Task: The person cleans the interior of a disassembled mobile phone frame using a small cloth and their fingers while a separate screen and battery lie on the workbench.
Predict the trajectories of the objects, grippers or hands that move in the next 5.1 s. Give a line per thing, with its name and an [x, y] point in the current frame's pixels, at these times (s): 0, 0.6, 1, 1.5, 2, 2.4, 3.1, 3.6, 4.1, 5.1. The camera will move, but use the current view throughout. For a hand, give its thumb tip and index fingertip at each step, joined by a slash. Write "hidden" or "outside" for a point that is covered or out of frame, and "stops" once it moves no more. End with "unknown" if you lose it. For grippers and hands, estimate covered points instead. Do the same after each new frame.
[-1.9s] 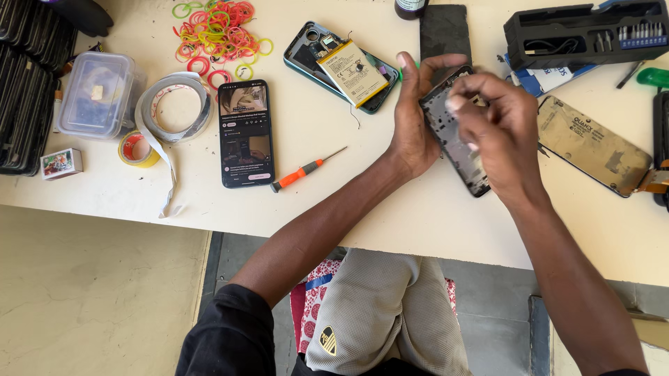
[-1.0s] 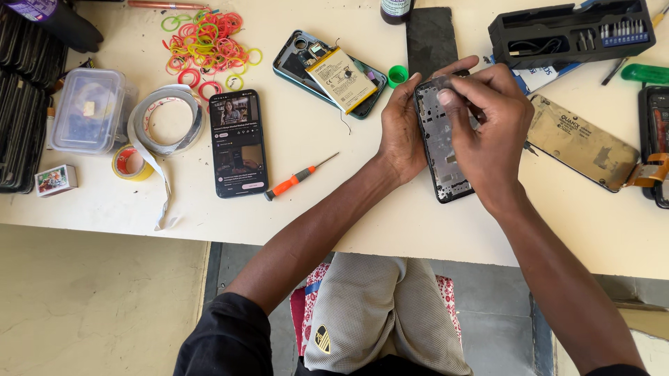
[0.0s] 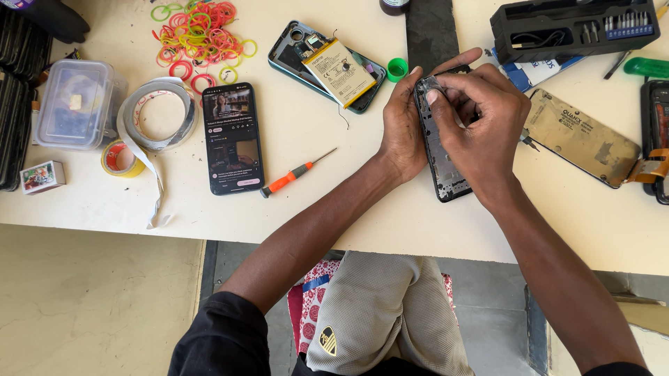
black and silver phone frame: [444, 141] [443, 146] [445, 146] [441, 149] [443, 148] [442, 150] [443, 151] [442, 154] stops
small grey cloth: [431, 86] [435, 88] [439, 85] [438, 89] [443, 89] [444, 90] [453, 91] [448, 95] stops
left hand: [416, 67]/[474, 56] [420, 73]/[453, 87] [419, 73]/[452, 87] [425, 74]/[458, 89] [426, 74]/[458, 92] [430, 73]/[458, 95] [426, 76]/[457, 101] [433, 78]/[457, 98] [432, 75]/[454, 97] [434, 81]/[470, 103]
right hand: [435, 95]/[438, 79] [434, 94]/[435, 87] [440, 94]/[443, 87] [438, 95]/[443, 89] [443, 96]/[446, 88] [443, 97]/[446, 91] [449, 96]/[451, 89] [448, 98]/[448, 92] [452, 97]/[448, 89] [458, 101]/[450, 90]

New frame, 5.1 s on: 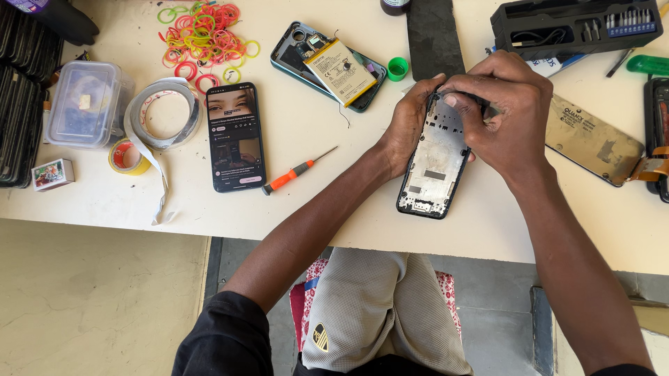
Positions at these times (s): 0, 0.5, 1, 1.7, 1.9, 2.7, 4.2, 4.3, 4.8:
black and silver phone frame: [439, 153] [440, 151] [434, 156] [427, 160] [426, 161] [437, 148] [436, 137] stops
small grey cloth: [452, 93] [458, 89] [459, 89] [466, 102] [468, 101] [495, 98] [432, 77] stops
left hand: [435, 77]/[471, 100] [434, 73]/[472, 94] [438, 72]/[471, 85] [433, 56]/[479, 115] [434, 59]/[477, 111] [421, 52]/[490, 84] [417, 44]/[479, 48] [417, 52]/[474, 54] [416, 49]/[474, 50]
right hand: [460, 98]/[451, 87] [458, 91]/[456, 85] [451, 100]/[456, 80] [462, 96]/[463, 88] [459, 98]/[464, 92] [494, 89]/[494, 97] [435, 85]/[440, 67] stops

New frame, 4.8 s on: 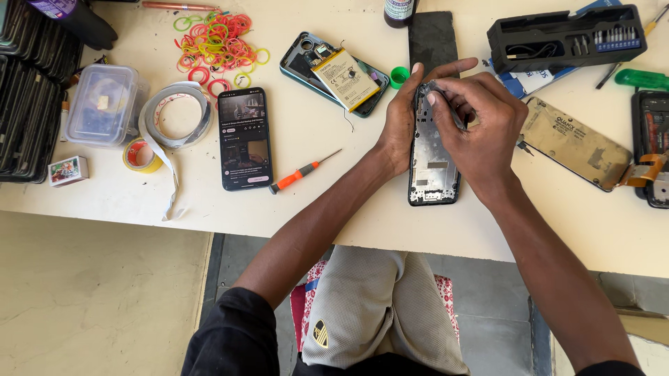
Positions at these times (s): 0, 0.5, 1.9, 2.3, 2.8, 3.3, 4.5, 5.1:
small grey cloth: [430, 89] [429, 91] [446, 96] [451, 87] [457, 84] [450, 91] [461, 80] [459, 80]
left hand: [416, 62]/[470, 64] [423, 64]/[478, 61] [431, 74]/[452, 100] [430, 78]/[455, 97] [435, 80]/[461, 104] [434, 80]/[457, 100] [436, 79]/[464, 102] [436, 79]/[462, 105]
right hand: [434, 96]/[439, 81] [431, 99]/[436, 84] [442, 101]/[446, 92] [452, 91]/[455, 84] [458, 89]/[460, 83] [449, 95]/[453, 90] [460, 83]/[464, 81] [460, 86]/[461, 81]

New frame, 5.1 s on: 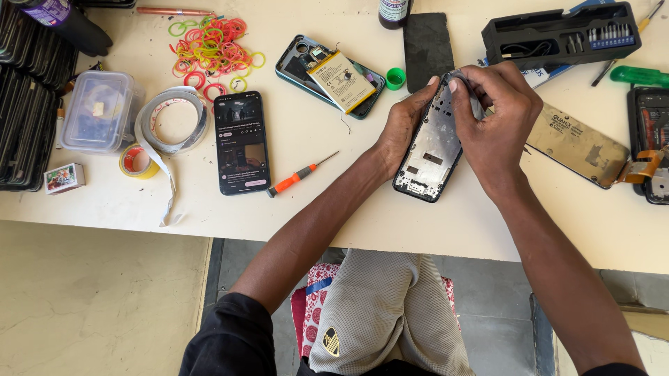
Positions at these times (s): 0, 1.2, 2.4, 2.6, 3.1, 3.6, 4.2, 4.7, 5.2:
small grey cloth: [455, 77] [442, 88] [446, 87] [447, 85] [445, 87] [446, 92] [439, 92] stops
right hand: [456, 83]/[457, 78] [442, 93]/[446, 87] [446, 94]/[451, 86] [448, 91]/[452, 83] [448, 95]/[449, 87] [449, 99]/[451, 88] [444, 100]/[445, 91] stops

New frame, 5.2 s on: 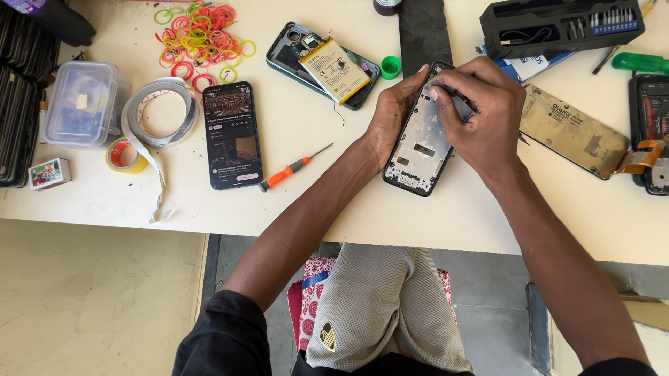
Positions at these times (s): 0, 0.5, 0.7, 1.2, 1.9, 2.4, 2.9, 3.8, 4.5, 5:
black and silver phone frame: [426, 129] [428, 130] [427, 130] [427, 131] [427, 131] [428, 132] [429, 130] [426, 133] [423, 143] [422, 146]
small grey cloth: [435, 84] [437, 82] [436, 82] [437, 82] [434, 88] [436, 85] [436, 87] [468, 88] [449, 92] [450, 95]
left hand: [420, 68]/[441, 86] [421, 67]/[444, 84] [422, 67]/[445, 84] [421, 68]/[445, 85] [421, 70]/[443, 89] [423, 69]/[447, 85] [424, 68]/[449, 86] [431, 67]/[463, 87] [438, 64]/[465, 104] [439, 71]/[463, 110]
right hand: [437, 92]/[438, 83] [437, 87]/[442, 79] [437, 87]/[440, 81] [438, 88]/[441, 82] [436, 93]/[434, 86] [438, 91]/[439, 80] [438, 94]/[439, 83] [439, 93]/[462, 70] [447, 85]/[451, 83] [452, 94]/[453, 86]

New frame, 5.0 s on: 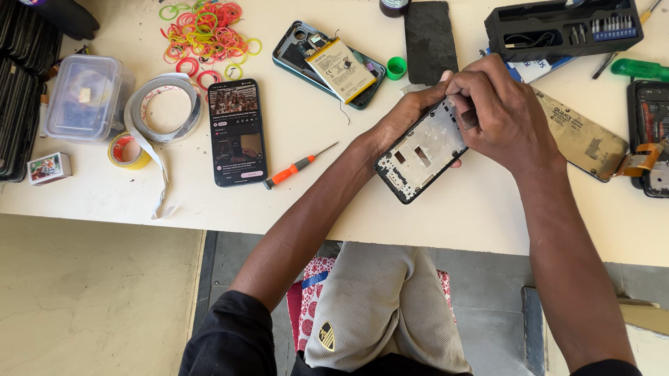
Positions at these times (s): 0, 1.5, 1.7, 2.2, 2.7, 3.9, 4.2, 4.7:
black and silver phone frame: [426, 146] [435, 121] [435, 123] [432, 123] [430, 124] stops
small grey cloth: [456, 96] [448, 77] [448, 74] [445, 76] [434, 92] [437, 85] stops
left hand: [445, 72]/[467, 112] [425, 54]/[473, 51] [428, 56]/[471, 70] [429, 58]/[463, 83] [423, 63]/[453, 82] [426, 64]/[448, 90] [425, 61]/[447, 84] [424, 63]/[449, 84]
right hand: [458, 95]/[459, 88] [439, 78]/[452, 64] [448, 80]/[454, 71] [446, 82]/[449, 73] [433, 97]/[436, 90] [440, 91]/[443, 83] stops

